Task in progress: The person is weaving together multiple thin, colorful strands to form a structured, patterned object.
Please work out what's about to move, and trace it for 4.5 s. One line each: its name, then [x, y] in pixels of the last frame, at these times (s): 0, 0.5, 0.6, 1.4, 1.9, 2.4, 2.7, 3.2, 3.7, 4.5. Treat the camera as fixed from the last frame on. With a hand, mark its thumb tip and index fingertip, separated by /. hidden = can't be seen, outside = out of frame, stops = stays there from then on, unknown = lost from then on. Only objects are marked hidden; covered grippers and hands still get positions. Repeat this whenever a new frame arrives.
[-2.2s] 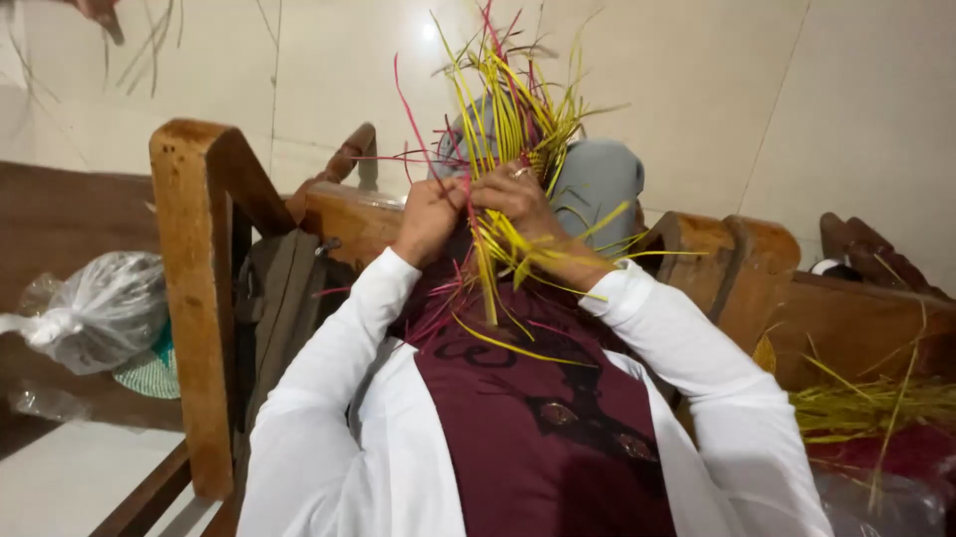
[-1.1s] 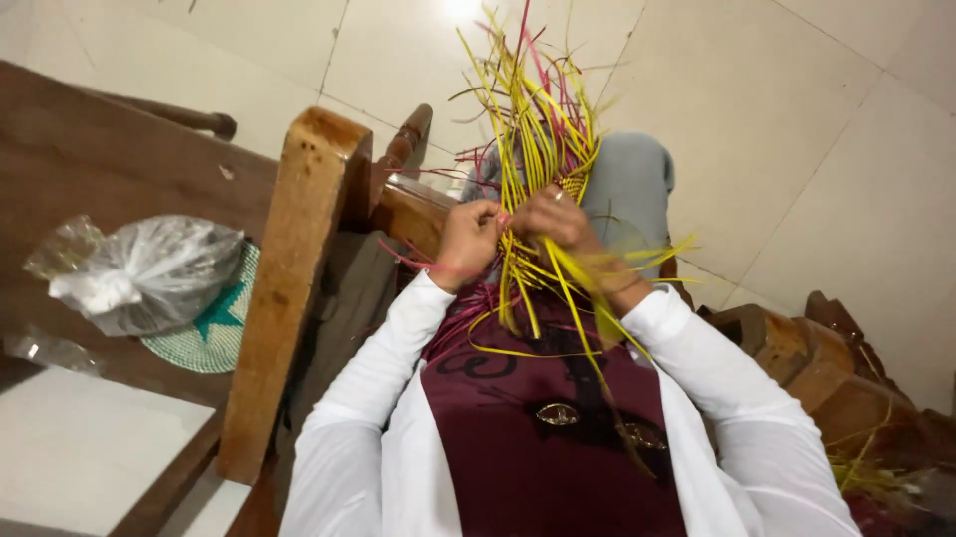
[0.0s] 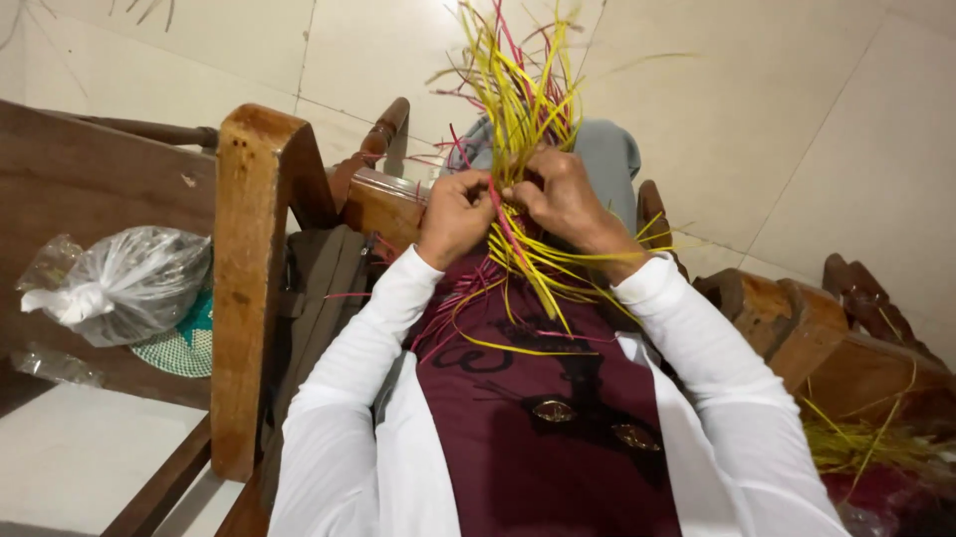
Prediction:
yellow and magenta woven straw piece: [515, 167] [526, 170] [527, 168] [529, 168] [525, 173] [530, 192] [530, 191] [532, 185] [525, 185] [512, 198]
left hand: [497, 190]/[508, 190] [513, 191]/[514, 196] [518, 183]/[518, 189] [508, 182]/[515, 190] [507, 188]/[510, 188] [505, 179]/[500, 185] [520, 183]/[515, 178] [509, 179]/[519, 170] [486, 192]/[479, 187] [481, 198]/[492, 194]
right hand: [513, 187]/[525, 183] [516, 172]/[512, 172] [523, 173]/[518, 184] [527, 199]/[527, 208] [527, 183]/[521, 177] [513, 262]/[493, 282] [532, 214]/[521, 208] [522, 188]/[521, 189] [491, 217]/[490, 195] [484, 185]/[490, 183]

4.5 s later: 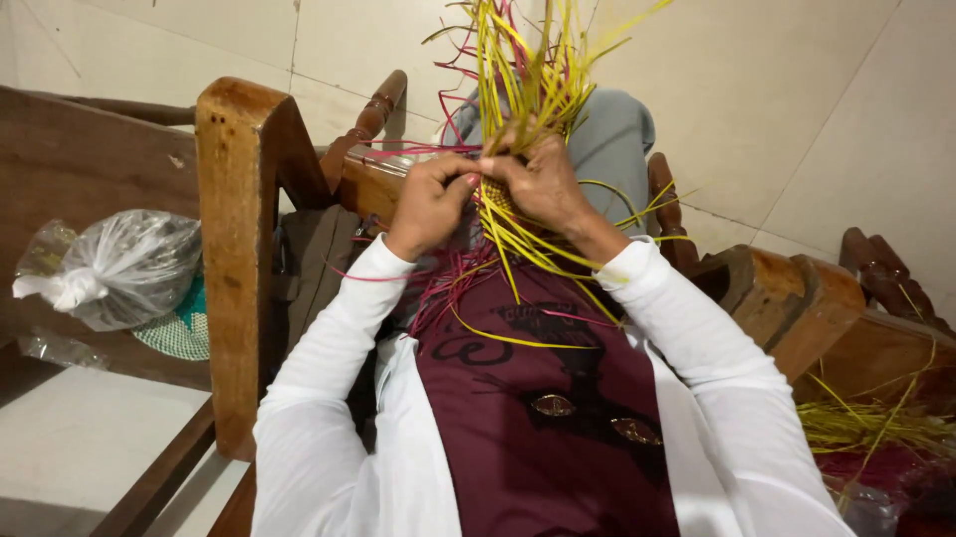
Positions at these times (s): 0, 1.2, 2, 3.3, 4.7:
left hand: [476, 176]/[487, 172] [489, 170]/[496, 173] [491, 165]/[499, 177] [509, 167]/[512, 172] [519, 138]/[508, 142]
right hand: [478, 162]/[484, 160] [497, 155]/[488, 148] [526, 175]/[498, 176] [520, 153]/[519, 159] [522, 198]/[518, 149]

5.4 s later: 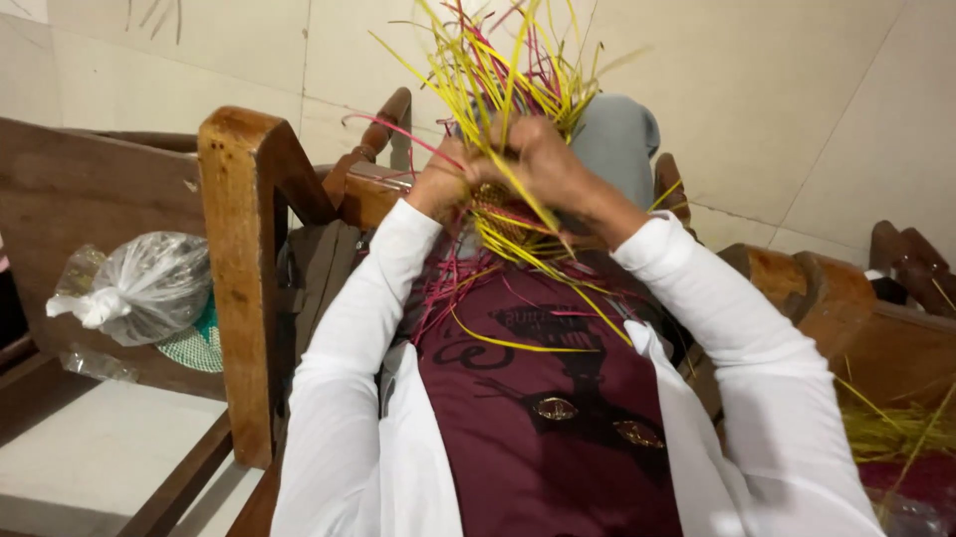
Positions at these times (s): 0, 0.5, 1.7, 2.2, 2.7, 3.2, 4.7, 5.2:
left hand: [510, 169]/[510, 149] [509, 150]/[507, 143] [491, 152]/[485, 149] [492, 151]/[490, 149] [497, 151]/[490, 155] [490, 153]/[483, 159] [498, 180]/[504, 169] [493, 202]/[496, 195]
right hand: [469, 176]/[472, 162] [467, 266]/[474, 268] [513, 178]/[521, 176] [520, 172]/[525, 172] [506, 187]/[519, 180] [494, 190]/[522, 190] [510, 160]/[485, 149] [493, 175]/[504, 172]

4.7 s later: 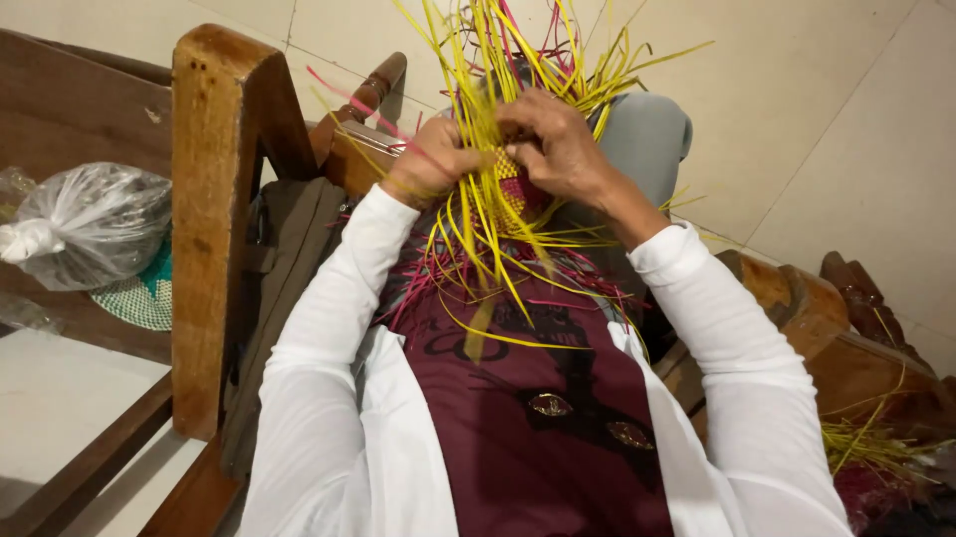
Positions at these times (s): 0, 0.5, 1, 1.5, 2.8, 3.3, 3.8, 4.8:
left hand: [504, 160]/[511, 149] [496, 182]/[499, 175] [498, 180]/[501, 175] [492, 180]/[460, 177] [494, 130]/[492, 133] [497, 129]/[497, 136] [494, 135]/[496, 137] [498, 133]/[504, 126]
right hand: [520, 140]/[496, 124] [505, 151]/[517, 150] [502, 146]/[513, 145] [503, 131]/[506, 134] [518, 170]/[526, 162] [507, 164]/[524, 163] [492, 170]/[512, 167] [484, 171]/[499, 170]

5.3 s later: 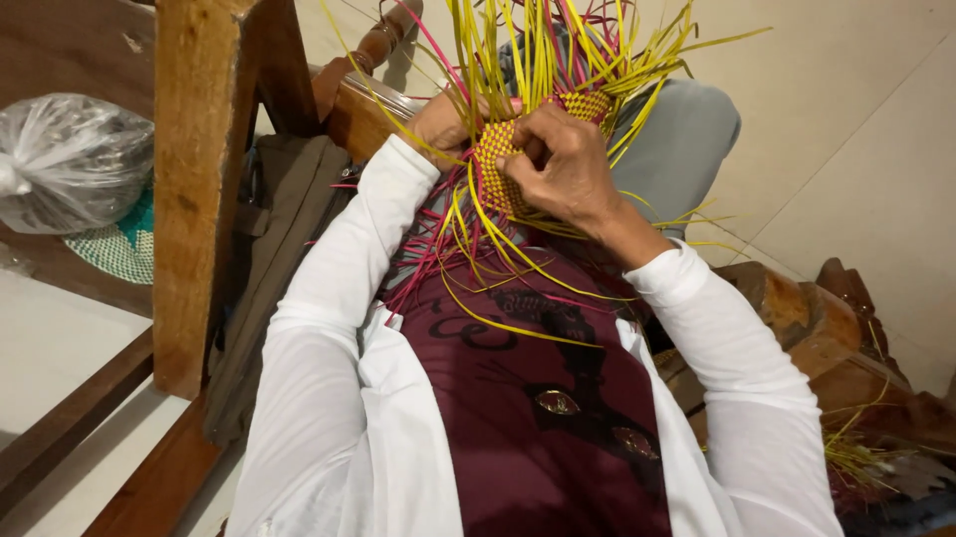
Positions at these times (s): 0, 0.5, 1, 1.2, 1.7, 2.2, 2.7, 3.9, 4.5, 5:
yellow and magenta woven straw piece: [520, 158] [544, 135] [548, 140] [545, 142] [554, 138] [566, 132] [560, 135] [563, 156] [588, 146] [565, 162]
left hand: [517, 116]/[520, 124] [539, 117]/[511, 128] [547, 126]/[536, 108] [540, 118]/[539, 112] [539, 120]/[539, 120] [530, 120]/[514, 127] [537, 107]/[524, 120] [455, 39]/[434, 25] [593, 245]/[593, 207] [562, 243]/[552, 238]
right hand: [508, 153]/[522, 150] [536, 149]/[508, 137] [557, 133]/[558, 122] [545, 127]/[548, 104] [560, 139]/[558, 119] [540, 177]/[523, 174] [522, 206]/[484, 215] [518, 248]/[495, 247] [634, 368]/[612, 357] [903, 432]/[914, 422]

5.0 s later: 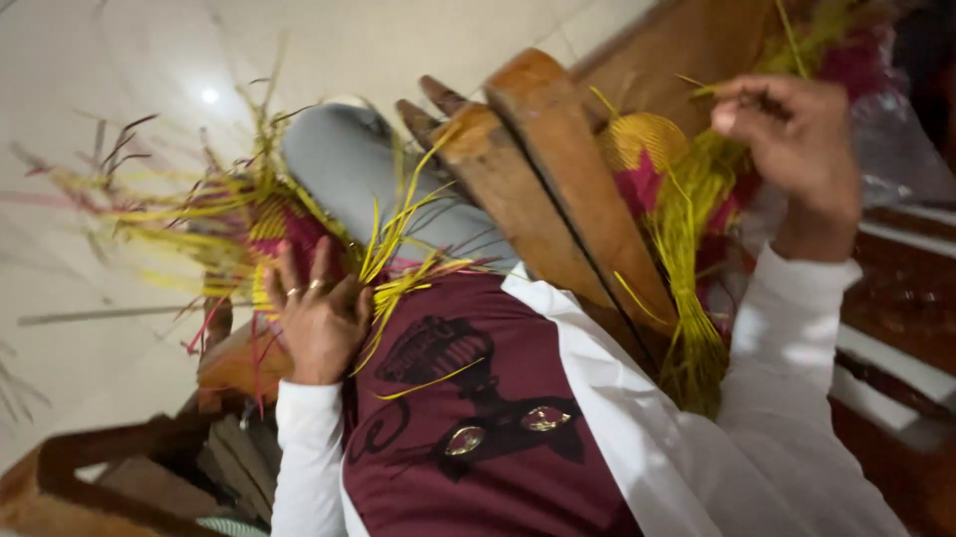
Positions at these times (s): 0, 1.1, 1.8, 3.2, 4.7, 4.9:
yellow and magenta woven straw piece: [291, 251] [286, 243] [289, 251] [288, 251] [190, 321] [190, 321]
single yellow straw strand: hidden hidden [731, 183] [855, 56] [348, 305] [335, 305]
left hand: [365, 288]/[358, 292] [365, 276]/[359, 266] [365, 282]/[359, 272] [366, 295]/[359, 280] [351, 377]/[348, 368] [259, 351]/[258, 358]
right hand: [718, 111]/[717, 93] [721, 181]/[721, 174] [730, 176]/[741, 166] outside/[856, 23] [368, 368]/[372, 359] [379, 278]/[381, 274]

